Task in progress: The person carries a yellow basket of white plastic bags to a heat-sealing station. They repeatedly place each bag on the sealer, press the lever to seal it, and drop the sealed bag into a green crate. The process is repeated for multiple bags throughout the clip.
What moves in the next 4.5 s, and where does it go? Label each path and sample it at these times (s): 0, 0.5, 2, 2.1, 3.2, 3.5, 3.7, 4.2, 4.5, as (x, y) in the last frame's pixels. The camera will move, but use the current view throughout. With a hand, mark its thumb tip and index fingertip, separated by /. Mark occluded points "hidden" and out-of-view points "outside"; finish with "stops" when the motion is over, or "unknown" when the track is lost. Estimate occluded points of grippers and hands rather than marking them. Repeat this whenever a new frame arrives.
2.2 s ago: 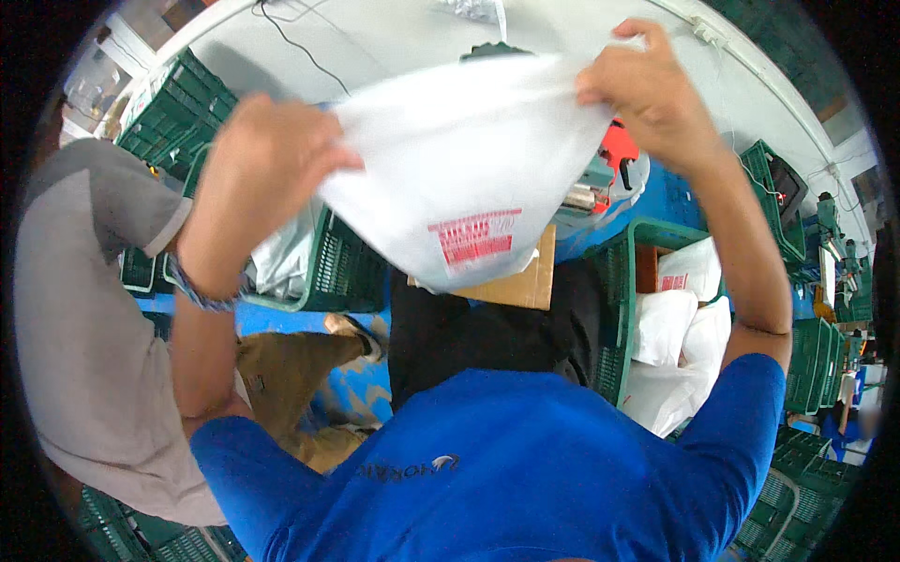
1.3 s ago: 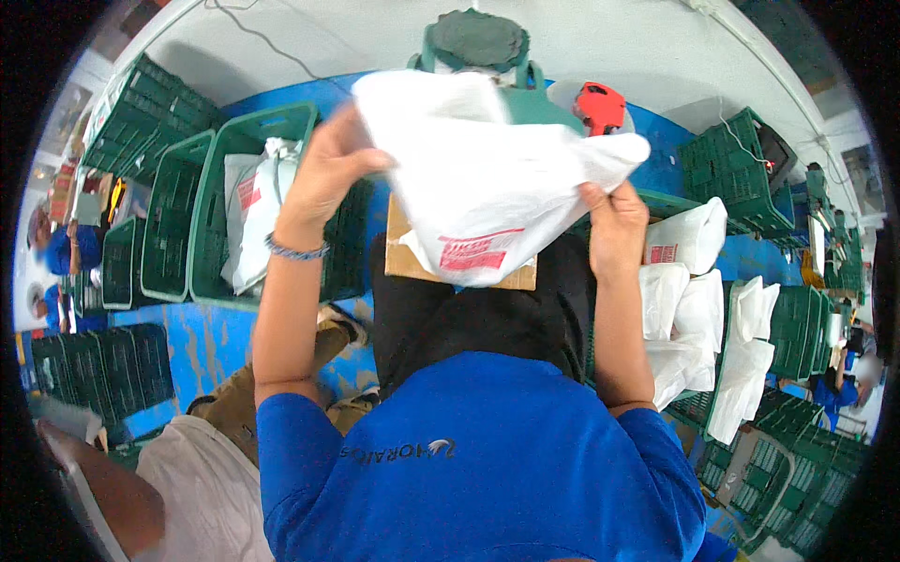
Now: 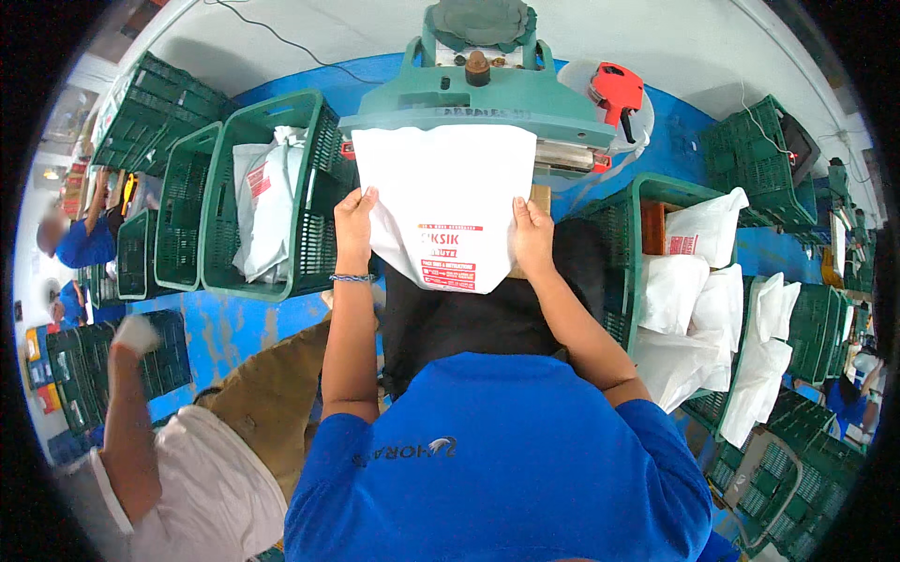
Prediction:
white plastic bag with red print: (444, 205) (455, 210) (461, 204) (461, 205) (464, 192) (464, 207) (471, 233) (477, 226) (478, 218)
red label gun: (617, 91) (617, 91) (611, 80) (615, 86) (560, 309) (673, 170) (631, 103) (613, 97) (613, 97)
left hand: (374, 187)/(380, 200) (378, 167)/(378, 168) (382, 180)/(386, 177) (382, 182)/(386, 179) (381, 163)/(383, 159) (409, 219)/(397, 195) (454, 275)/(435, 247) stops
right hand: (517, 198)/(514, 208) (529, 164)/(529, 174) (614, 122)/(632, 122) (604, 121)/(631, 118) (579, 363)/(590, 354) (664, 228)/(671, 225) (629, 144)/(650, 138) (636, 173)/(657, 164) (497, 277)/(520, 235)

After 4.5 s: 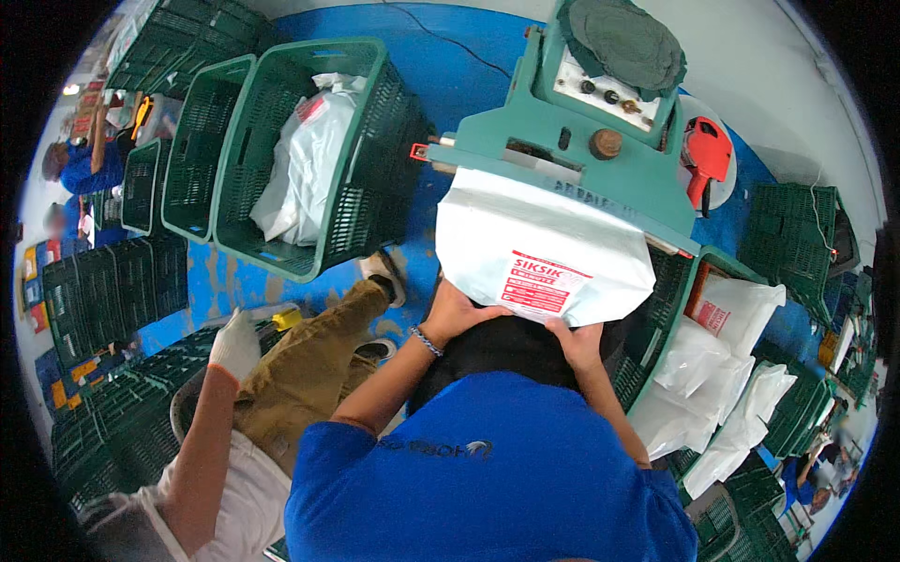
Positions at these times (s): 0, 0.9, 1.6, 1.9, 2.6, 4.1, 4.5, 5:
white plastic bag with red print: (543, 253) (532, 250) (526, 242) (528, 235) (523, 221) (536, 244) (522, 216) (253, 161)
left hand: (506, 308)/(491, 268) (511, 310)/(506, 277) (509, 300)/(504, 271) (509, 293)/(504, 267) (508, 289)/(505, 263) (447, 201)/(461, 188) (394, 243)/(386, 219) (135, 153)/(127, 136)
right hand: (547, 325)/(580, 282) (543, 310)/(571, 273) (541, 309)/(576, 266) (548, 305)/(588, 265) (632, 256)/(648, 234) (615, 269)/(605, 254) (620, 308)/(605, 290) (752, 294)/(762, 296)

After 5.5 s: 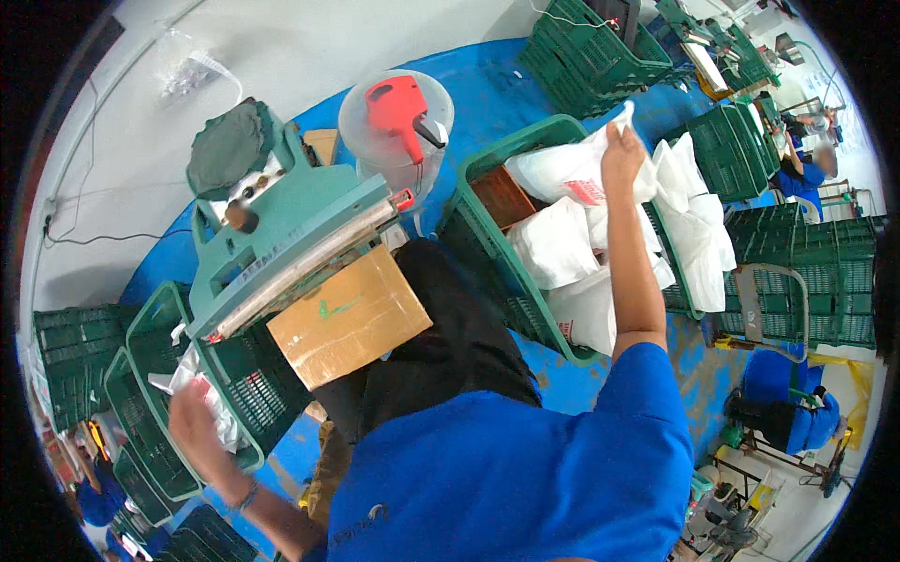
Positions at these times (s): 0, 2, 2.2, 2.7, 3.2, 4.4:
white plastic bag with red print: (579, 169) (317, 320) (294, 285) (344, 313) (322, 303) (343, 324)
left hand: (198, 395)/(203, 388) (247, 378)/(234, 359) (225, 364)/(229, 354) (284, 338)/(293, 344) (233, 318)/(237, 309) (300, 369)/(303, 360)
right hand: (609, 124)/(612, 133) (392, 253)/(383, 241) (398, 233)/(392, 223) (376, 264)/(379, 270) (358, 219)/(355, 222) (400, 300)/(404, 300)

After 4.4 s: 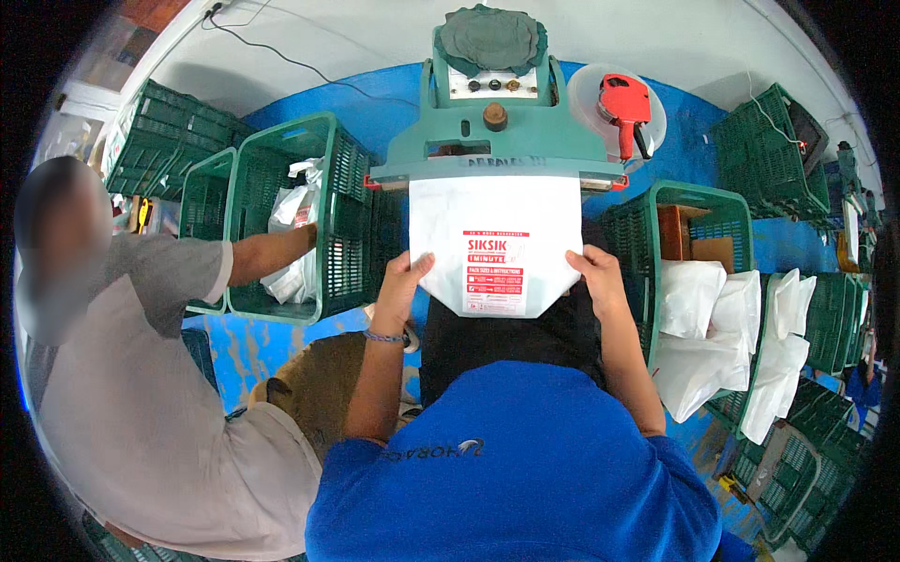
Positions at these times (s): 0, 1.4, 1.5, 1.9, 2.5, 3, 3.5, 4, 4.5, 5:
white plastic bag with red print: (495, 244) (491, 223) (486, 222) (494, 227) (500, 235) (496, 235) (491, 230) (492, 233) (493, 230) (490, 223)
red label gun: (624, 103) (540, 296) (536, 293) (695, 206) (626, 106) stops
left hand: (432, 257)/(435, 252) (413, 193)/(418, 189) (415, 194)/(416, 187) (413, 213)/(413, 202) (478, 282)/(458, 258) (468, 275)/(453, 251) (465, 269)/(451, 245) (479, 287)/(453, 252) (488, 283)/(456, 248) (483, 283)/(447, 250)
right hand: (566, 254)/(566, 257) (563, 330)/(569, 301) (563, 327)/(569, 310) (663, 265)/(665, 247) (620, 128)/(641, 129) (519, 287)/(542, 243) (523, 262)/(540, 230) (525, 264)/(541, 232) (560, 259)/(579, 224) (586, 185)/(585, 166)

